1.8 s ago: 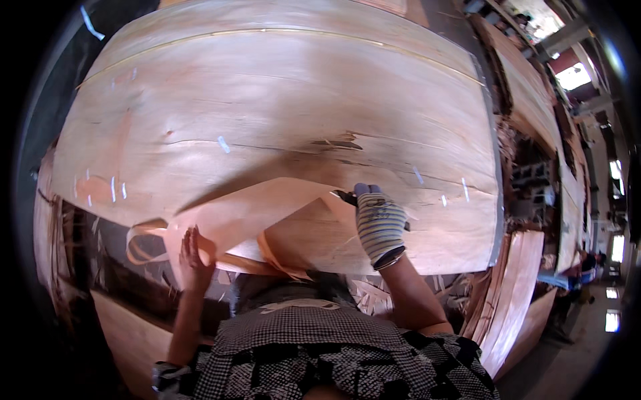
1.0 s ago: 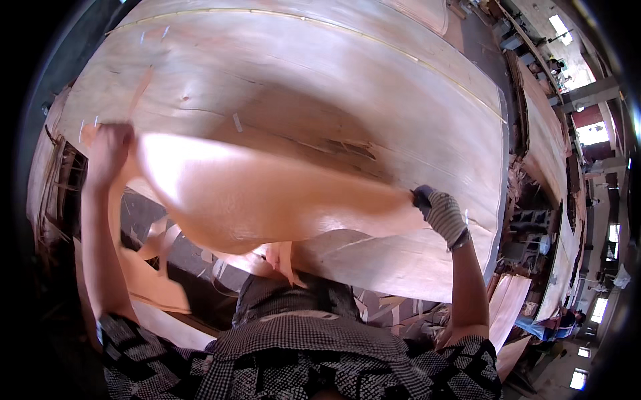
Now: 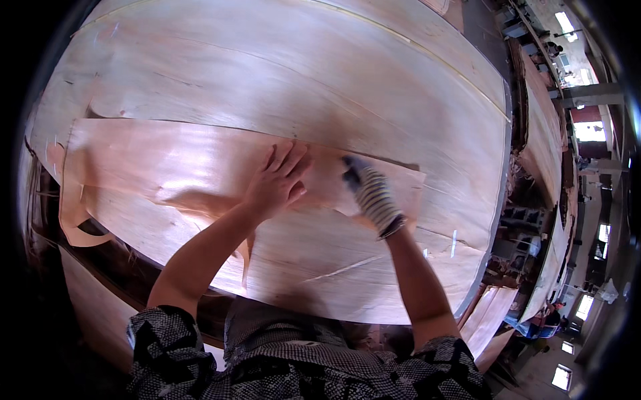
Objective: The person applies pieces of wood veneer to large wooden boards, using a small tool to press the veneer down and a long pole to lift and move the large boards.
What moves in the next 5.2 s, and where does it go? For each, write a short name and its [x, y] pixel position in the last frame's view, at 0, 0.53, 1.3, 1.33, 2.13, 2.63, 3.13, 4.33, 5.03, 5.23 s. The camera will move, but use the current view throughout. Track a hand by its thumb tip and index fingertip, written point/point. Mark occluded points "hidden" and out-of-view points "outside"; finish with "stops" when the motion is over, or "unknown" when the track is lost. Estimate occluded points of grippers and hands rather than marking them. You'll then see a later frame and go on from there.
pinkish veneer strip: [235, 168] [215, 170] [223, 170] [223, 171] [220, 171] [196, 170] [261, 177] [154, 168] [128, 162] [86, 156]
small dark knife: [349, 165] [279, 163] [266, 195] [262, 196] [394, 181] [239, 134] [408, 230] hidden [311, 332] [202, 263]
left hand: [303, 189]/[310, 159] [182, 139]/[171, 118] [187, 140]/[183, 119] [193, 143]/[191, 121] [247, 181]/[253, 157] [250, 179]/[258, 157] [236, 173]/[248, 155] [179, 215]/[179, 196] [59, 145]/[61, 138] unknown
right hand: [353, 172]/[354, 165] [291, 176]/[292, 178] [266, 199]/[268, 196] [267, 203]/[270, 201] [393, 186]/[395, 183] [256, 139]/[257, 133] [410, 233]/[414, 233] [377, 345]/[383, 341] [296, 337]/[308, 332] [195, 283]/[207, 270]

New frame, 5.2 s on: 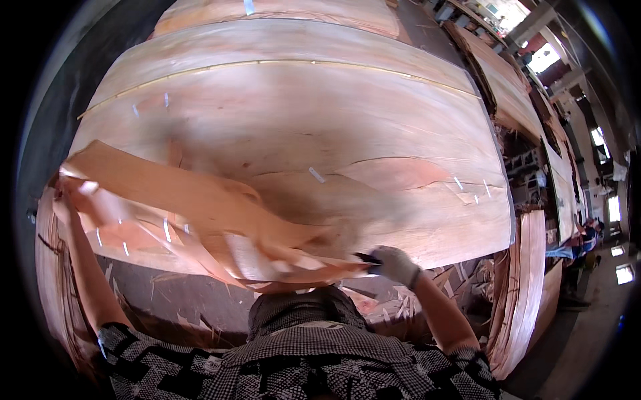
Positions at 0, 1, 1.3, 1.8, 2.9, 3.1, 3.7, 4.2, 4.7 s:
pinkish veneer strip: [205, 215] [210, 186] stops
small dark knife: [367, 258] outside [402, 123] [369, 202] [379, 176] [418, 173] [431, 177] [448, 189] [421, 197]
white tape strip: hidden [254, 7] [366, 123] [370, 217] [379, 180] [415, 175] hidden hidden hidden
left hand: [64, 183]/[58, 178] outside outside [304, 202]/[306, 191] [372, 183]/[378, 169] [374, 177]/[378, 164] [422, 180]/[430, 168] [440, 191]/[444, 182] [414, 197]/[417, 183]
right hand: [367, 275]/[370, 263] outside [384, 115]/[386, 110] [363, 197]/[362, 198] [377, 175]/[379, 177] [414, 173]/[413, 174] [428, 178]/[429, 179] [453, 187]/[454, 190] [420, 196]/[423, 199]

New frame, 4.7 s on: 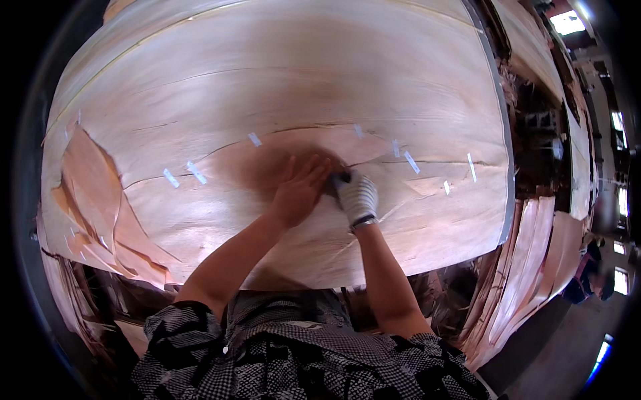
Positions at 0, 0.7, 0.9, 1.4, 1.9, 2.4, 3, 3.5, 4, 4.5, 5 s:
pinkish veneer strip: [100, 208] [112, 228] [92, 255] [59, 282] [45, 260] hidden hidden [43, 286] hidden hidden hidden
small dark knife: [342, 178] [260, 267] [190, 264] [117, 280] [79, 286] [58, 289] [42, 256] [49, 235] [56, 220] [50, 206] hidden
long bamboo pole: [190, 19] [190, 19] [190, 19] [190, 19] [190, 19] [190, 19] [190, 19] [190, 19] [190, 19] [50, 118] [51, 103]
large taped veneer sheet: [270, 95] [270, 95] [270, 95] [270, 95] [270, 95] [270, 95] [270, 95] [270, 95] [270, 95] [270, 95] [52, 110]
left hand: [318, 185]/[323, 164] [164, 274]/[160, 278] [140, 316]/[138, 310] [107, 356]/[104, 347] [83, 320]/[83, 311] unknown
right hand: [338, 178]/[347, 179] [251, 267]/[258, 262] [182, 266]/[188, 259] [101, 212]/[113, 210] [66, 276]/[64, 273] [59, 289]/[55, 284] [43, 258]/[41, 254] [49, 236]/[49, 232] [55, 220]/[56, 218] [50, 204]/[51, 201] [37, 162]/[39, 161]

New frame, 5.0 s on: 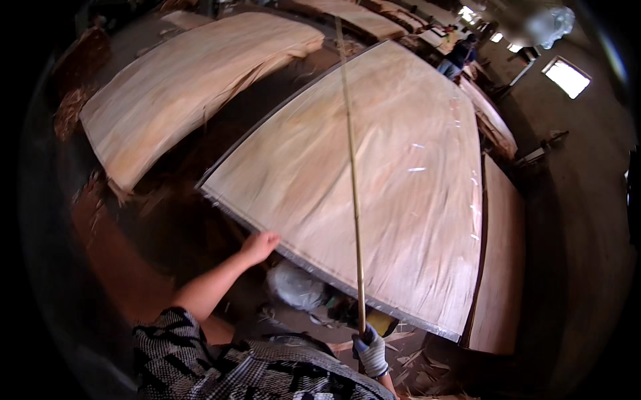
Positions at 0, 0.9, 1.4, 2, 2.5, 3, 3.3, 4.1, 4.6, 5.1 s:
small dark knife: hidden hidden hidden [442, 319] [498, 339] [526, 351] [530, 350] hidden hidden hidden
long bamboo pole: [354, 180] [266, 192] [354, 284] [441, 304] [496, 335] hidden hidden hidden hidden hidden
large taped veneer sheet: [371, 180] [401, 177] [399, 163] [442, 203] [480, 233] [507, 269] [515, 277] [527, 291] [515, 286] [506, 291]
left hand: [276, 238]/[274, 236] [331, 220]/[330, 219] [244, 193]/[250, 195] [325, 241]/[325, 243] [438, 295]/[433, 299] [476, 323]/[472, 327] [482, 325]/[478, 328] [466, 340]/[462, 343] [477, 336]/[472, 334] [460, 339]/[458, 336]
right hand: [353, 336]/[354, 327] [320, 368]/[324, 362] [341, 314]/[339, 319] [438, 313]/[433, 316] [497, 334]/[494, 336] [523, 347]/[521, 349] [527, 347]/[526, 348] [536, 347]/[536, 348] [523, 343]/[524, 344] [502, 350]/[502, 350]

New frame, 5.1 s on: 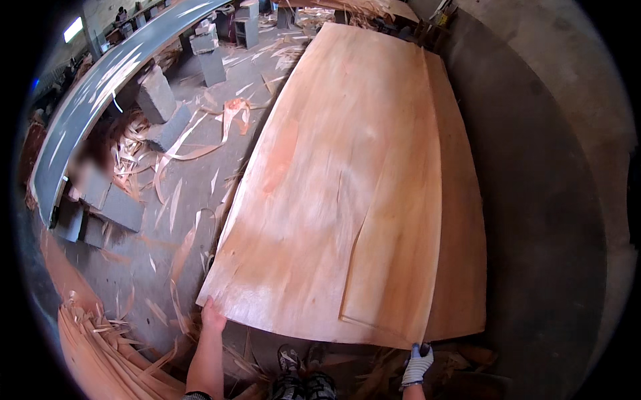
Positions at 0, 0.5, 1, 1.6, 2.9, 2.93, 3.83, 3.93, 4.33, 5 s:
long bamboo pole: hidden hidden hidden hidden [381, 350] [384, 352] [495, 218] [499, 214] [512, 195] [167, 41]
large taped veneer sheet: [340, 185] [340, 187] [333, 208] [325, 249] [339, 228] [340, 230] [387, 168] stops
left hand: [208, 296]/[217, 291] [208, 304]/[217, 299] [210, 306]/[216, 302] [222, 315]/[225, 318] [315, 341]/[320, 327] [312, 342]/[318, 327] [280, 377]/[272, 375] [274, 381]/[268, 380] [275, 396]/[275, 396] [147, 351]/[160, 363]
right hand: [415, 344]/[418, 344] [418, 348]/[420, 350] [421, 341]/[423, 340] [429, 341]/[433, 335] [376, 360]/[382, 358] [378, 358]/[384, 357] [486, 366]/[486, 370] [490, 373]/[492, 372] [494, 364]/[496, 368] [199, 217]/[209, 231]

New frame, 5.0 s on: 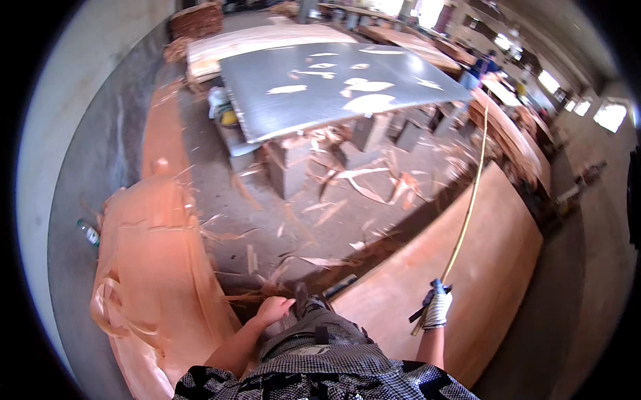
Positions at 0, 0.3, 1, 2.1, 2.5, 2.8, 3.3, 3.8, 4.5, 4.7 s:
small dark knife: [421, 313] hidden hidden hidden [210, 77] hidden hidden hidden hidden hidden
long bamboo pole: [473, 200] [364, 99] [281, 95] [216, 39] [215, 44] [210, 48] [211, 54] [208, 57] [183, 75] [183, 70]
large pale veneer sheet: [260, 38] [260, 38] [260, 38] [260, 38] [260, 38] [260, 38] [260, 38] [216, 66] [222, 54] [221, 50]
left hand: [292, 300]/[286, 311] [279, 216]/[279, 215] [172, 156]/[173, 164] [167, 70]/[165, 76] [169, 68]/[167, 73] [173, 63]/[172, 67] [177, 64]/[178, 65] [174, 64]/[176, 65] [195, 50]/[192, 52] [192, 53]/[190, 55]
right hand: [435, 279]/[432, 286] [323, 174]/[323, 183] [237, 136]/[239, 136] [207, 64]/[208, 65] [214, 73]/[215, 73] [202, 59]/[203, 60] [186, 79]/[188, 80] [191, 88]/[192, 89] [178, 74]/[179, 75] [181, 70]/[184, 69]

